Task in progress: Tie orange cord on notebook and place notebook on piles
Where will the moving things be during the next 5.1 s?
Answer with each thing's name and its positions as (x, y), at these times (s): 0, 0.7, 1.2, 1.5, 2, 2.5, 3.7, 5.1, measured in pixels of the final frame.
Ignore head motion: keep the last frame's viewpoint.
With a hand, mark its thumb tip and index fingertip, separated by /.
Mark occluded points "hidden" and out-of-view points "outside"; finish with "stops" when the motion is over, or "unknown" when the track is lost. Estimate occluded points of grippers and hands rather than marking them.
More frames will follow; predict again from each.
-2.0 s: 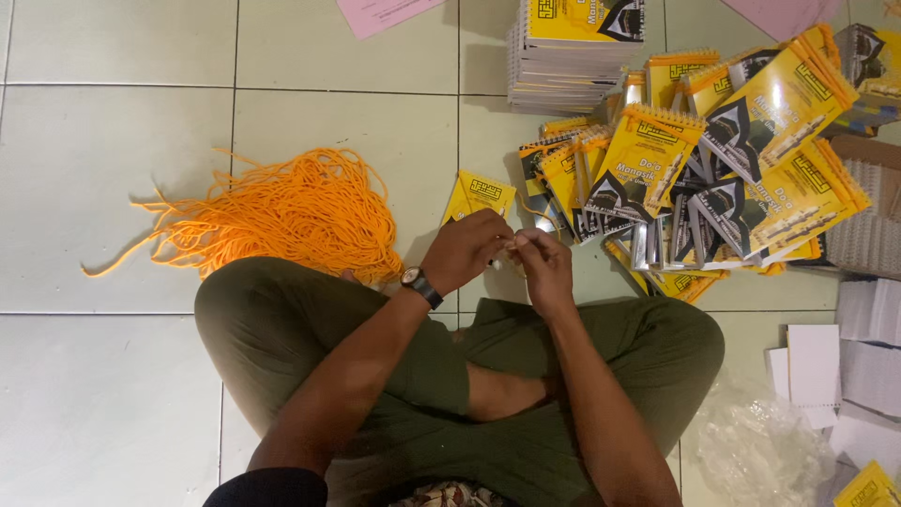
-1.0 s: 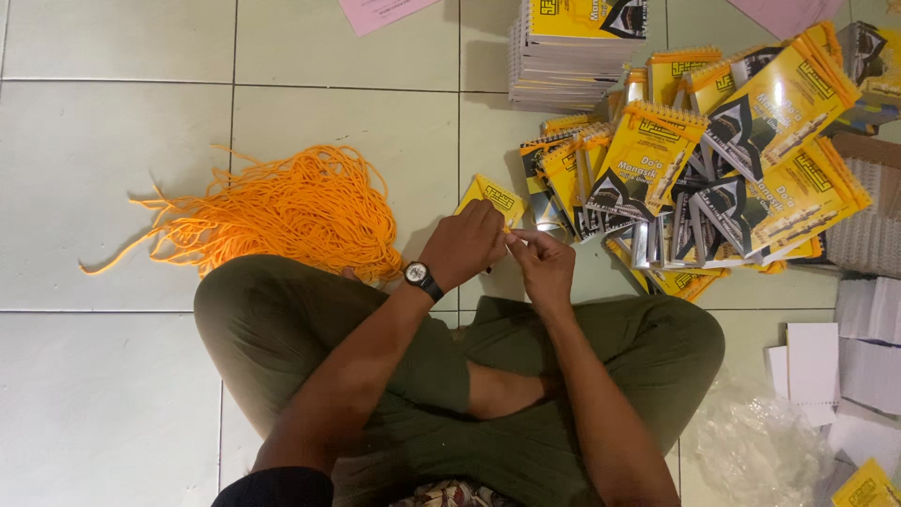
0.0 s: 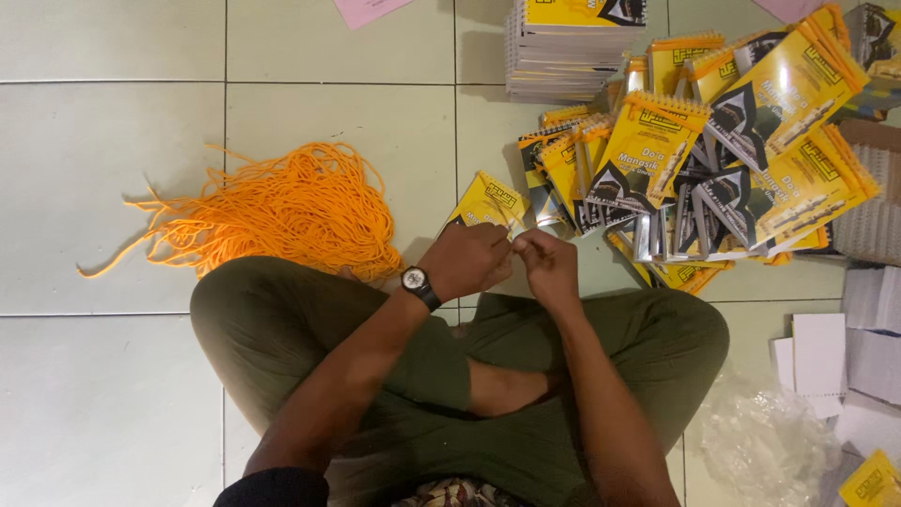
yellow spiral notebook: (480, 214) (466, 219) (402, 221) (413, 344) (457, 355) (456, 355) (472, 262) (480, 279)
orange cord: (512, 244) (706, 336) (591, 246) (543, 320) (503, 279) (523, 277) (476, 221) (485, 241)
left hand: (509, 264)/(501, 251) (477, 194)/(473, 192) (414, 184)/(424, 174) (433, 291)/(458, 285) (508, 310)/(510, 318) (487, 289)/(505, 300) (478, 219)/(484, 197) (474, 235)/(482, 232)
right hand: (519, 237)/(510, 244) (748, 341)/(712, 339) (707, 278)/(698, 283) (559, 287)/(560, 291) (523, 242)/(534, 251) (548, 264)/(522, 240) (491, 222)/(493, 223) (492, 234)/(492, 234)

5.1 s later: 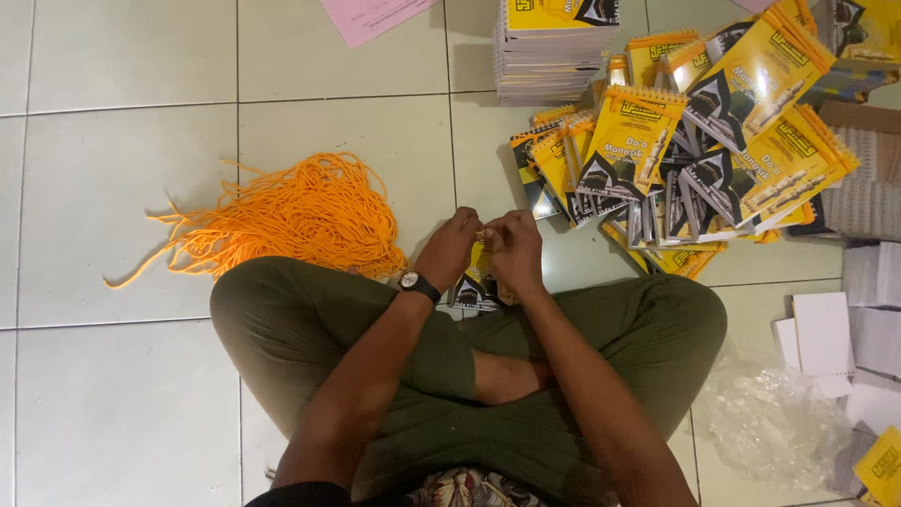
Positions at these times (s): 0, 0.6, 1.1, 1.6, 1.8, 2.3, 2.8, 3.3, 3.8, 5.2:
yellow spiral notebook: (479, 268) (476, 270) (473, 270) (476, 272) (480, 266) (552, 168) (678, 100) (645, 144) (616, 235) (616, 235)
orange cord: (481, 232) (482, 236) (474, 233) (479, 234) (479, 226) (549, 121) (705, 50) (674, 106) (628, 205) (628, 205)
left hand: (473, 230)/(480, 227) (471, 232)/(481, 233) (468, 230)/(482, 228) (480, 228)/(492, 226) (480, 228)/(485, 200) (461, 197)/(447, 170) (470, 226)/(470, 225) (357, 232)/(360, 244) (433, 233)/(448, 226) (457, 214)/(479, 170)
right hand: (490, 229)/(490, 229) (485, 245)/(487, 232) (478, 240)/(484, 241) (497, 224)/(496, 230) (499, 221)/(497, 224) (576, 202)/(587, 182) (643, 141)/(701, 107) (589, 174)/(635, 145) (459, 253)/(467, 201) (504, 259)/(490, 264)

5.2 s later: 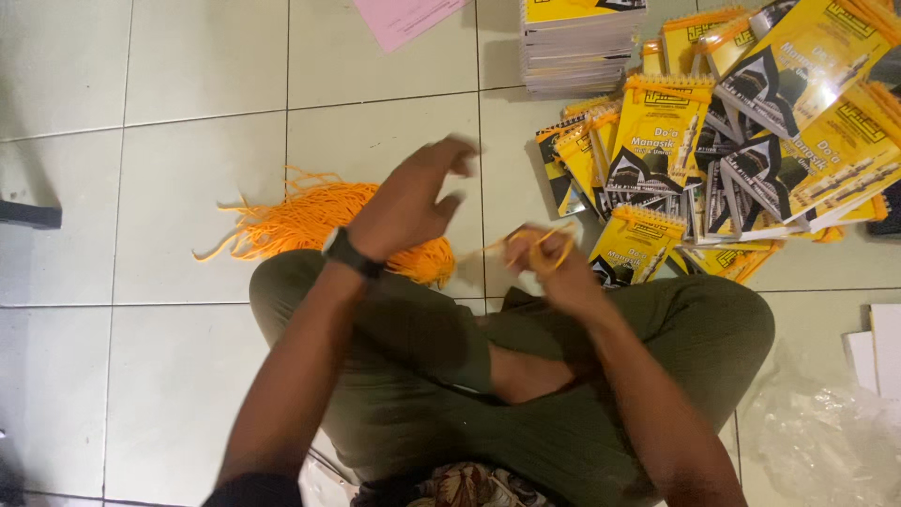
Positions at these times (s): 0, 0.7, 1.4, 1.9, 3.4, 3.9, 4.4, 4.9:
yellow spiral notebook: (584, 7) (584, 7) (584, 7) outside (500, 205) stops
orange cord: (542, 251) (657, 185) (484, 260) (506, 253) (514, 262) (514, 263) (510, 261) (498, 259)
bundle of orange cords: (335, 225) (334, 214) (317, 209) stops
left hand: (465, 212)/(485, 169) (319, 184)/(307, 163) (548, 54)/(540, 12) outside (486, 196)/(493, 182) stops
right hand: (517, 258)/(502, 262) (617, 200)/(616, 215) (529, 240)/(519, 238) (545, 210)/(544, 212) (569, 198)/(566, 200) (570, 206)/(566, 207) (555, 202)/(554, 201) (538, 202)/(548, 177)

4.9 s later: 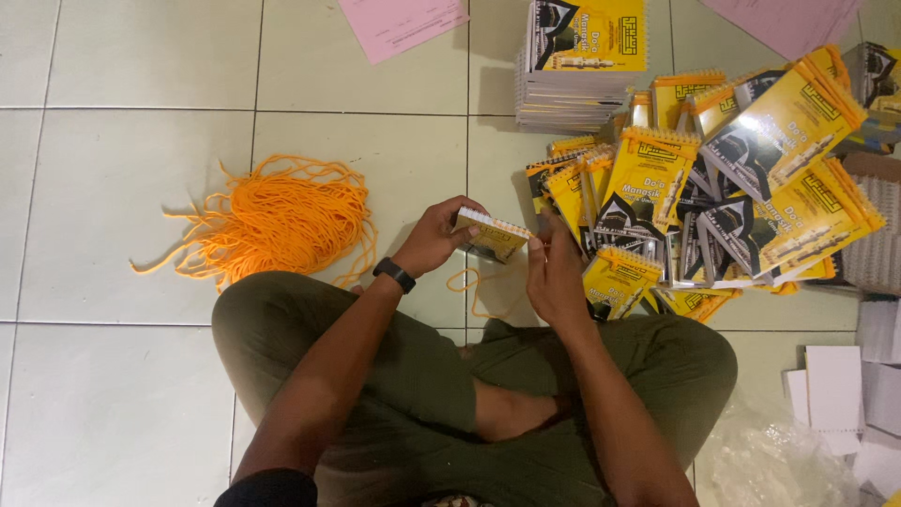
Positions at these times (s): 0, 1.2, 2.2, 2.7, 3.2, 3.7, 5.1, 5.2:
yellow spiral notebook: (491, 235) (490, 239) (489, 239) (490, 238) (485, 238) (478, 243) (418, 237) (418, 237)
orange cord: (490, 293) (488, 293) (487, 294) (485, 294) (470, 288) (467, 294) (516, 268) (510, 265)
left hand: (477, 232)/(486, 213) (475, 232)/(484, 213) (476, 231)/(485, 214) (475, 230)/(484, 214) (477, 234)/(483, 211) (451, 205)/(453, 202) (491, 248)/(509, 244) (503, 264)/(512, 261)
right hand: (537, 239)/(544, 213) (543, 238)/(555, 205) (561, 227)/(553, 248) (532, 235)/(537, 236) (488, 250)/(518, 207) (507, 235)/(505, 200) (516, 274)/(515, 268) (514, 272)/(513, 267)

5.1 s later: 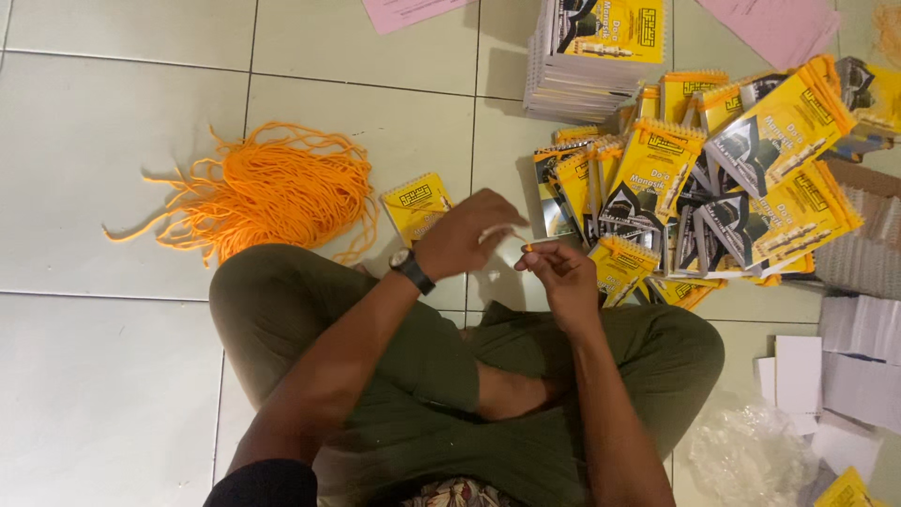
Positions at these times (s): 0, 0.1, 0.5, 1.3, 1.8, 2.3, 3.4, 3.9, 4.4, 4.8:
orange cord: (527, 249) (522, 246) (525, 247) (523, 245) (528, 242) (472, 224) (471, 224) (465, 221) (472, 223) (471, 229)
left hand: (505, 228)/(524, 225) (517, 244)/(527, 241) (525, 244)/(527, 240) (519, 243)/(519, 243) (524, 239)/(525, 237) (535, 247)/(534, 243) (534, 262)/(530, 254) (533, 251)/(530, 246) (526, 264)/(534, 258) (522, 276)/(527, 272)
right hand: (527, 255)/(524, 249) (525, 253)/(523, 249) (528, 252)/(529, 251) (528, 246)/(532, 245) (536, 245)/(534, 247) (534, 255)/(531, 257) (530, 265)/(528, 264) (536, 259)/(540, 257) (536, 265)/(541, 265) (529, 282)/(532, 277)

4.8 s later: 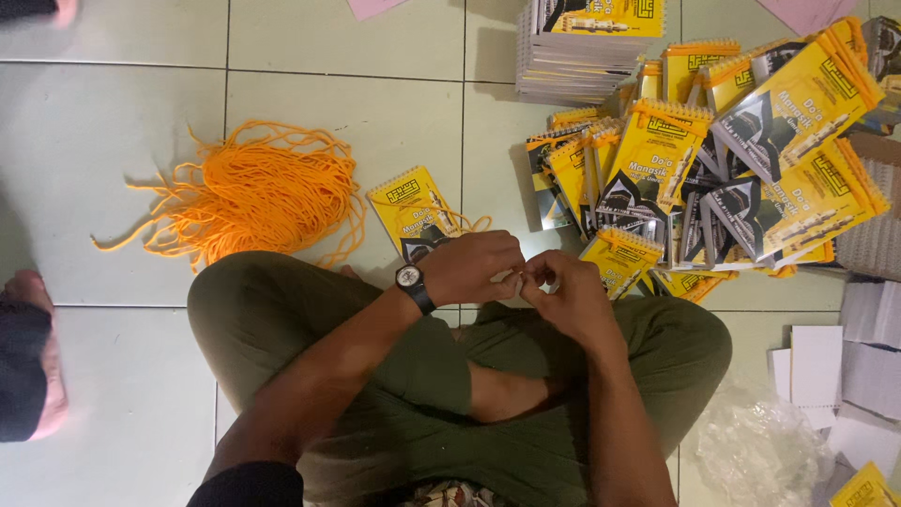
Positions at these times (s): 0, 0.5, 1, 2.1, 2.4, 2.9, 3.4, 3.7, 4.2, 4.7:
orange cord: (462, 225) (462, 224) (463, 225) (458, 221) (462, 225) (516, 251) (508, 257) (497, 253) (517, 263) (496, 228)
left hand: (517, 274)/(522, 270) (521, 278)/(521, 273) (520, 273)/(524, 269) (516, 259)/(522, 251) (516, 264)/(518, 260) (505, 240)/(508, 233) (505, 247)/(506, 243) (494, 216)/(495, 187) (512, 260)/(513, 259) (471, 187)/(469, 185)
right hand: (525, 280)/(527, 274) (527, 281)/(529, 279) (523, 277)/(525, 275) (520, 261)/(523, 261) (523, 270)/(526, 272) (529, 261)/(532, 263) (519, 268)/(520, 267) (518, 271)/(519, 276) (525, 270)/(524, 271) (534, 259)/(541, 258)

